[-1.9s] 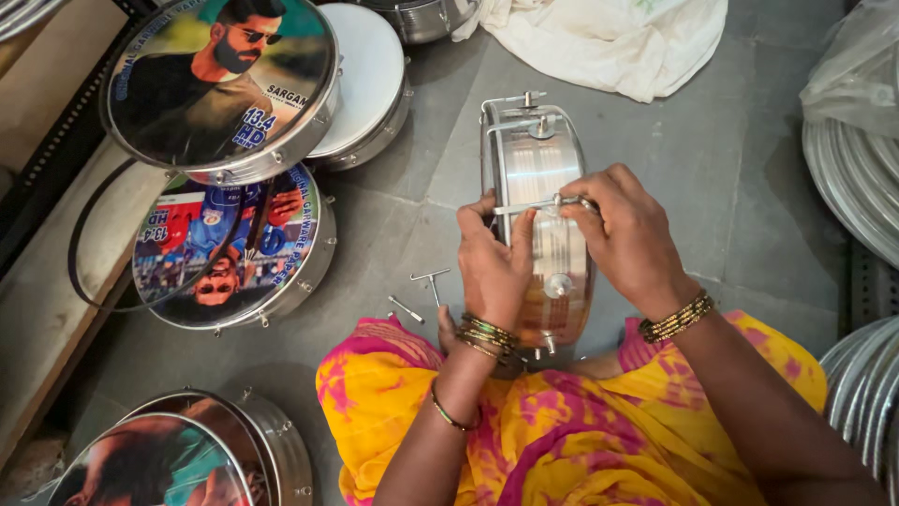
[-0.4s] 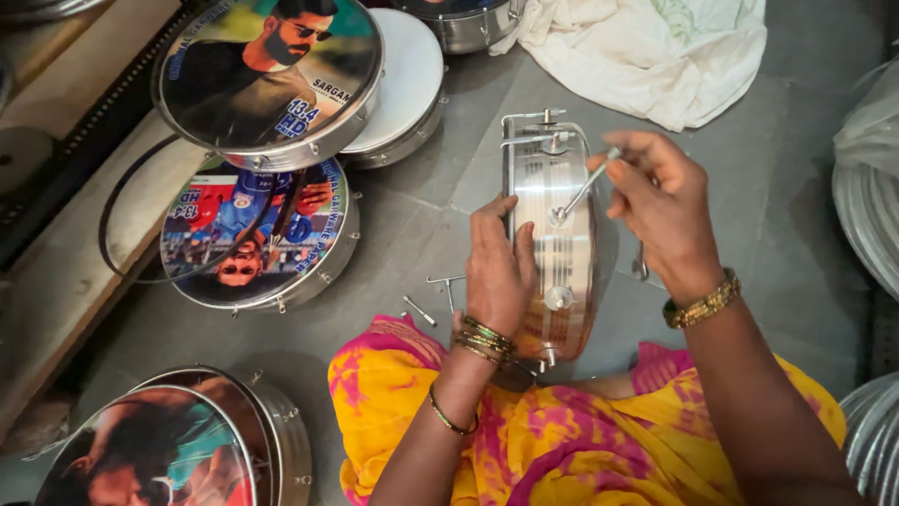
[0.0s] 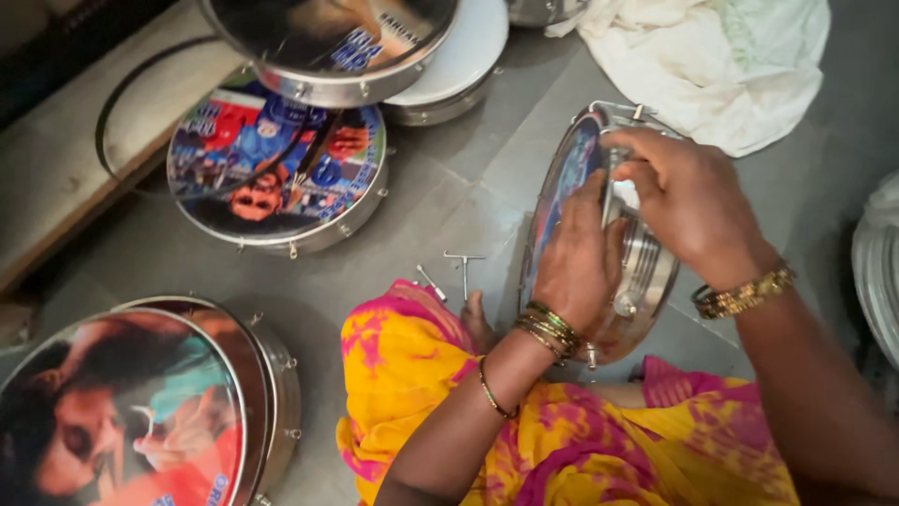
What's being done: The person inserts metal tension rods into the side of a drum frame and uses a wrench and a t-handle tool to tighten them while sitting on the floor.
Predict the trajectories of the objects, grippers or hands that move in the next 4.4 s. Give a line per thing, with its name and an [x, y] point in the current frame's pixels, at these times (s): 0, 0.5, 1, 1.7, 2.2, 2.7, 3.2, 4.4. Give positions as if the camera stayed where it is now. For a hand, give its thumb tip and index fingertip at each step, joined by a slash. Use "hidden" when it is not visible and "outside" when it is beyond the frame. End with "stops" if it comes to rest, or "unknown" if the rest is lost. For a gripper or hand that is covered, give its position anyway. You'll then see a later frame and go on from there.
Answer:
steel drum with printed head: [601, 236] [593, 233] [609, 220] [634, 250] [626, 255] [634, 284] [654, 240] [637, 231]
metal tension rod: [608, 190] [570, 198] [527, 236] [479, 278] stops
metal tension rod: [646, 137] [646, 137] [646, 137] [646, 137] [646, 137] [631, 222] [650, 247] [663, 223]
left hand: [617, 226]/[592, 176] [623, 240]/[611, 221] [649, 250]/[646, 215] [633, 163]/[610, 122] [621, 156]/[615, 140] [612, 225]/[608, 210] [625, 246]/[624, 234] [619, 186]/[637, 116]
right hand: [632, 163]/[607, 134] [547, 178]/[537, 150] [508, 202]/[487, 185] [683, 269]/[678, 242] [637, 287]/[634, 279] [604, 312]/[593, 307] [609, 249]/[587, 252] outside

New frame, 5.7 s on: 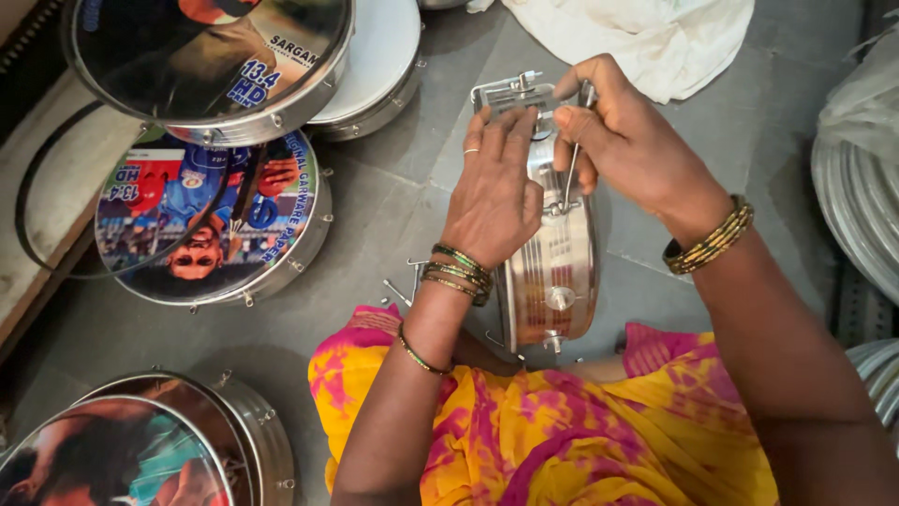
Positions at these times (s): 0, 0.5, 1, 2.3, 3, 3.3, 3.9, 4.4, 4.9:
steel drum with printed head: [545, 225] [539, 217] [551, 221] [578, 218] stops
small steel wrench: [575, 152] [561, 236] [610, 168] hidden [644, 167] [639, 165] [628, 161] [616, 266] [634, 164]
left hand: [525, 182]/[525, 109] [524, 142]/[510, 106] [535, 154]/[529, 122] [570, 143]/[579, 113] [577, 146]/[585, 115] [568, 143]/[574, 110] stops
right hand: [558, 110]/[557, 97] [563, 272]/[550, 272] [605, 124]/[594, 99] [630, 191]/[632, 169] [639, 127]/[623, 110] [607, 264]/[608, 263] [625, 108]/[610, 97] [599, 295]/[600, 292] [627, 117]/[614, 106]

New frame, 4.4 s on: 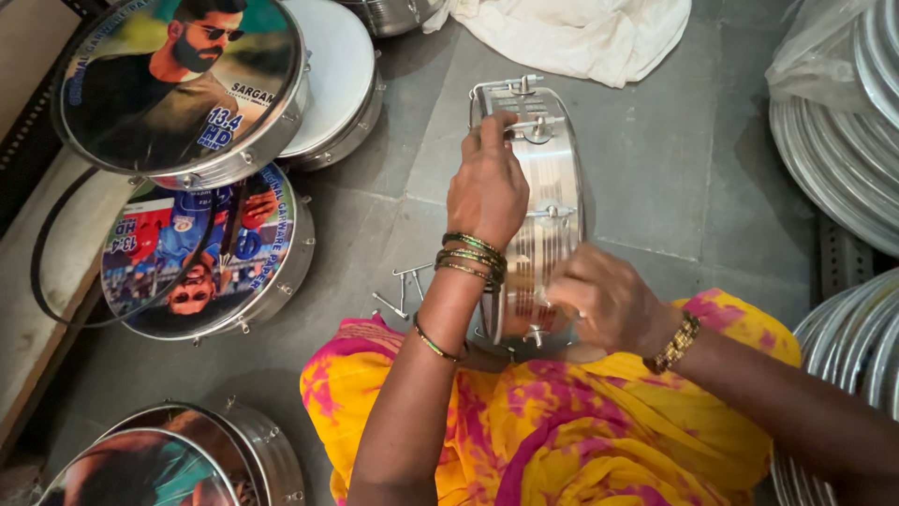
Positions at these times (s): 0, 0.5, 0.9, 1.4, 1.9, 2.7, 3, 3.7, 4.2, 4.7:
steel drum with printed head: [532, 218] [531, 215] [526, 214] [527, 217] [527, 217] [528, 221] [531, 222] [531, 221] [532, 218] [553, 207]
small steel wrench: [565, 260] [569, 162] [564, 273] [623, 235] [585, 216] hidden hidden hidden hidden hidden
metal tension rod: [546, 212] [546, 212] [546, 212] [546, 212] [536, 213] [539, 218] [545, 216] [546, 212] [551, 213] [547, 182]
left hand: [505, 147]/[508, 115] [502, 151]/[504, 117] [497, 144]/[497, 110] [496, 151]/[496, 117] [494, 150]/[496, 116] [501, 153]/[501, 118] [505, 150]/[503, 116] [503, 150]/[504, 116] [509, 148]/[509, 115] [521, 190]/[510, 167]
right hand: [556, 289]/[551, 287] [553, 120]/[543, 110] [541, 289]/[547, 282] [607, 196]/[599, 207] [560, 224]/[563, 197] [565, 228]/[573, 201] [567, 224]/[571, 196] [576, 232]/[576, 199] [574, 220]/[572, 200] [579, 196]/[582, 179]

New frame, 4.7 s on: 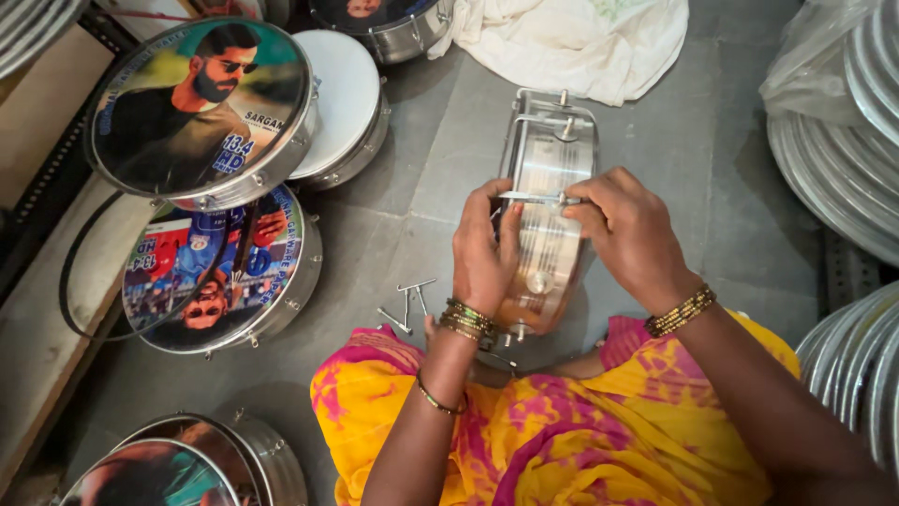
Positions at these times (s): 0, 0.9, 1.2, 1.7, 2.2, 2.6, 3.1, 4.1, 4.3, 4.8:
steel drum with printed head: [545, 221] [558, 215] [559, 218] [518, 205] [520, 194] [502, 192] [486, 218] [506, 265] [505, 265] [498, 270]
small steel wrench: hidden hidden hidden hidden hidden hidden hidden [553, 223] [535, 228] [533, 235]
metal tension rod: [537, 198] [532, 214] [537, 214] [568, 171] [470, 167] [426, 255] [449, 294] stops
metal tension rod: [545, 121] [545, 121] [545, 121] [545, 121] [545, 121] [545, 121] [545, 121] [444, 251] [440, 254] [433, 265]
left hand: [514, 205]/[503, 184] [538, 219]/[491, 195] [536, 221]/[516, 183] [491, 194]/[471, 157] [531, 217]/[526, 200] [519, 187]/[474, 154] [467, 241]/[442, 207] [511, 259]/[499, 248] stops
right hand: [569, 210]/[572, 194] [576, 216]/[579, 197] [585, 220]/[586, 203] [585, 185]/[584, 169] [425, 198]/[418, 175] [374, 268]/[365, 255] [511, 132]/[511, 103] [562, 107]/[548, 96] [537, 114]/[515, 97] [523, 120]/[495, 101]

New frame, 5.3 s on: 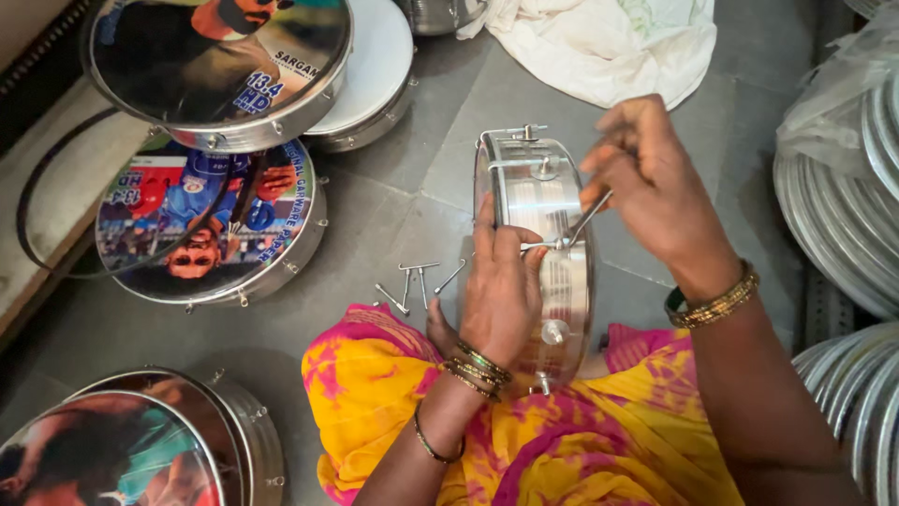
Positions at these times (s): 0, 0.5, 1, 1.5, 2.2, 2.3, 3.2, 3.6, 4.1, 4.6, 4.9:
small steel wrench: [593, 211] [571, 163] [608, 179] [643, 194] [586, 250] [579, 257] [580, 167] [582, 187] [587, 186] [592, 184] [586, 212]
right hand: [600, 147]/[601, 126] [545, 157]/[555, 144] [596, 250]/[603, 251] [657, 183]/[661, 154] [591, 289]/[593, 296] [584, 310]/[598, 313] [568, 151]/[572, 116] [568, 160]/[559, 139] [609, 327]/[601, 335] [582, 143]/[563, 125] [592, 177]/[587, 155]

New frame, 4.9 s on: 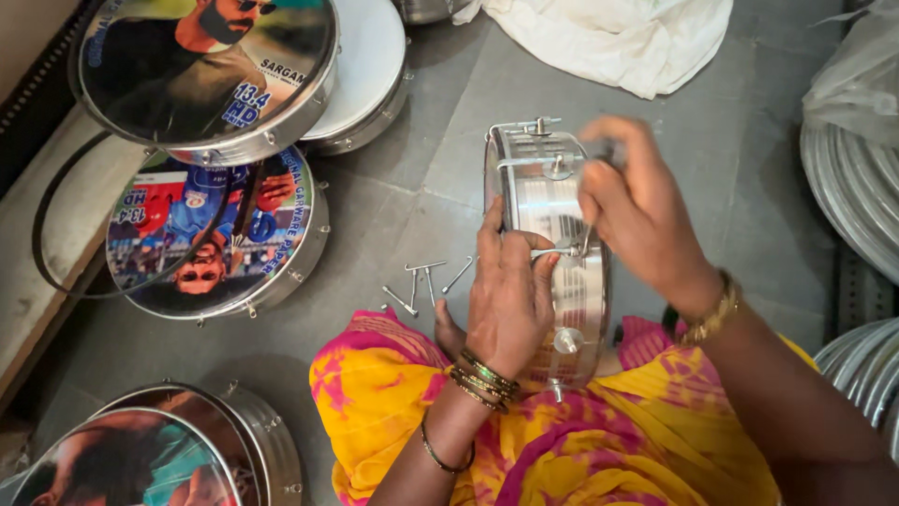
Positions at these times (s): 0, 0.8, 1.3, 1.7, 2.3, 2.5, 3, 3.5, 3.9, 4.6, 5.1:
steel drum with printed head: [548, 259] [556, 261] [553, 254] [560, 266] [570, 267] [567, 265] stops
small steel wrench: [590, 218] [604, 184] [675, 210] [767, 243] [625, 265] [620, 264] [646, 345] [630, 276] [633, 288] [630, 280] [637, 283]
left hand: [552, 255]/[534, 241] [555, 251]/[536, 240] [555, 254]/[538, 238] [558, 257]/[520, 227] [560, 260]/[539, 241] [555, 263]/[533, 246] [559, 263]/[539, 245] [558, 261]/[510, 230] [563, 265]/[505, 231] [559, 264]/[502, 237] [560, 269]/[502, 239]
right hand: [594, 181]/[588, 156] [596, 142]/[579, 117] [592, 274]/[585, 273] [792, 240]/[777, 235] [604, 267]/[597, 243] [593, 266]/[592, 240] [613, 312]/[598, 276] [598, 271]/[598, 241] [600, 269]/[606, 248] [600, 274]/[609, 238] [598, 276]/[604, 238]

